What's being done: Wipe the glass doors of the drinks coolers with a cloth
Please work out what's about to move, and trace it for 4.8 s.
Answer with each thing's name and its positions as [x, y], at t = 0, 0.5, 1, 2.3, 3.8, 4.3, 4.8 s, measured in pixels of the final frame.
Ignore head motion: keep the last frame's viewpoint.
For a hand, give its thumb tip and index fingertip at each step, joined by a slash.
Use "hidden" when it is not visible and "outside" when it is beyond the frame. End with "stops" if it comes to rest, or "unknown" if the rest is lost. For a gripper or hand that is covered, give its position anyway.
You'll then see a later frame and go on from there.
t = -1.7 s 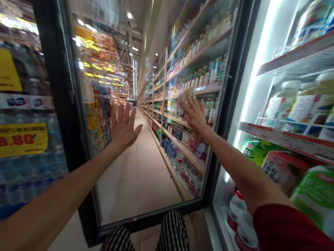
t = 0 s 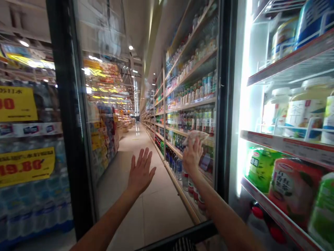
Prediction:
crumpled off-white cloth: [195, 139] [170, 155] [200, 145] [170, 167] [178, 183] [172, 196] [169, 162]
left hand: [154, 166]/[152, 152] [155, 167]/[152, 153] [156, 168]/[152, 154] [148, 183]/[147, 169] [152, 201]/[152, 184] [146, 212]/[148, 195] [131, 209]/[131, 191]
right hand: [185, 152]/[187, 141] [177, 163]/[174, 153] [186, 159]/[187, 148] [175, 177]/[172, 165] [180, 194]/[177, 181] [174, 208]/[168, 196] [162, 186]/[158, 174]

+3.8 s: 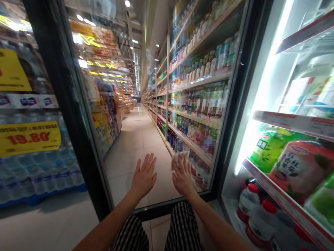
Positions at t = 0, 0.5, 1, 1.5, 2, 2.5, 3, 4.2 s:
crumpled off-white cloth: [181, 159] [173, 170] [172, 140] [132, 171] [110, 161] [102, 107] [115, 115] [190, 69]
left hand: [155, 172]/[156, 159] [150, 181]/[152, 167] [136, 178]/[135, 163] [116, 181]/[115, 166] [94, 182]/[90, 165] [95, 163]/[86, 146] [105, 128]/[93, 106] [133, 90]/[128, 70]
right hand: [181, 168]/[179, 157] [175, 180]/[170, 169] [165, 161]/[161, 150] [138, 177]/[126, 170] [115, 176]/[100, 172] [105, 138]/[93, 127] [126, 120]/[111, 109] [187, 86]/[184, 73]

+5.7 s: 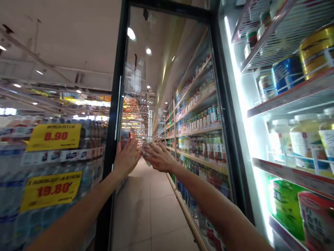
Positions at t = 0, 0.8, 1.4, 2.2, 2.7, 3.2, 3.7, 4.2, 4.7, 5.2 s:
crumpled off-white cloth: [149, 151] [168, 144] [135, 130] [134, 131] [153, 148] [158, 157] [134, 139] [158, 177] [153, 153] [149, 142]
left hand: [140, 151]/[139, 139] [166, 146]/[167, 136] [148, 137]/[149, 128] [147, 141]/[148, 131] [146, 152]/[150, 144] [153, 161]/[160, 155] [141, 152]/[143, 142] [148, 173]/[159, 168] [152, 162]/[159, 155] [145, 158]/[141, 142]
right hand: [158, 154]/[150, 144] [182, 156]/[179, 147] [181, 161]/[179, 150] [181, 162]/[180, 151] [181, 162]/[180, 152] [181, 162]/[180, 152] [181, 162]/[180, 152] [181, 162]/[180, 151] [180, 162]/[179, 151] [144, 150]/[143, 141]

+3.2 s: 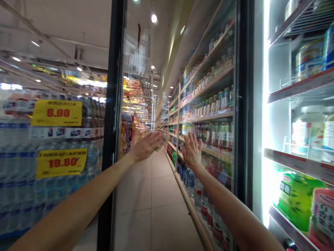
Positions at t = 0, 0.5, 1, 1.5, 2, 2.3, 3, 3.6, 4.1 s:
crumpled off-white cloth: [161, 139] [134, 118] [160, 159] [155, 134] [151, 122] [191, 116] [200, 129] [191, 136] [215, 148]
left hand: [155, 142]/[162, 137] [142, 133]/[145, 122] [149, 154]/[161, 150] [153, 144]/[161, 137] [147, 139]/[142, 122] [144, 137]/[140, 122] [154, 146]/[150, 132] [157, 159]/[156, 145] [160, 170]/[158, 157]
right hand: [184, 147]/[184, 136] [184, 147]/[184, 136] [184, 146]/[184, 135] [184, 146]/[184, 135] [145, 131]/[145, 121] [186, 122]/[185, 114] [195, 138]/[196, 128] [191, 151]/[187, 142] [200, 156]/[201, 145]

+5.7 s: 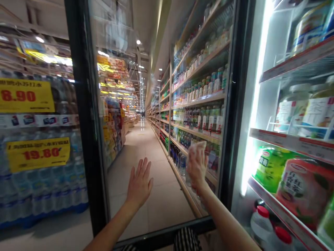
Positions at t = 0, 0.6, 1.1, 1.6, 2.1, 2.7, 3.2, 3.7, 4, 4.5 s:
crumpled off-white cloth: [197, 151] [186, 156] [151, 169] [127, 170] [127, 157] [159, 179] [173, 153] [180, 149] [193, 151] [206, 150]
left hand: [151, 177]/[152, 163] [148, 181]/[149, 167] [135, 187]/[137, 171] [115, 203]/[115, 186] [105, 209]/[103, 191] [143, 201]/[148, 185] [153, 192]/[157, 178] [158, 188]/[163, 175] [168, 185]/[174, 174] [184, 176]/[187, 164]
right hand: [187, 163]/[186, 151] [180, 167]/[182, 155] [157, 178]/[151, 166] [131, 187]/[120, 180] [128, 187]/[118, 179] [160, 186]/[152, 177] [171, 172]/[166, 161] [177, 170]/[173, 158] [190, 168]/[185, 157] [201, 162]/[201, 151]

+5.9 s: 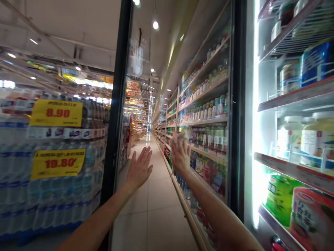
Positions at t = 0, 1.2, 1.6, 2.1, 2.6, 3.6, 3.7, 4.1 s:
crumpled off-white cloth: [179, 142] [163, 134] [154, 132] [157, 134] [162, 128] [149, 83] [157, 84] [169, 70]
left hand: [151, 164]/[152, 151] [136, 153]/[136, 140] [137, 154]/[138, 141] [159, 140]/[156, 129] [159, 130]/[162, 123] [153, 91]/[154, 84] [156, 89]/[158, 82] [162, 73]/[165, 65]
right hand: [177, 153]/[177, 143] [166, 144]/[162, 134] [158, 144]/[152, 135] [167, 152]/[165, 142] [167, 152]/[165, 142] [166, 124]/[164, 118] [167, 111]/[165, 104] [170, 90]/[167, 86]

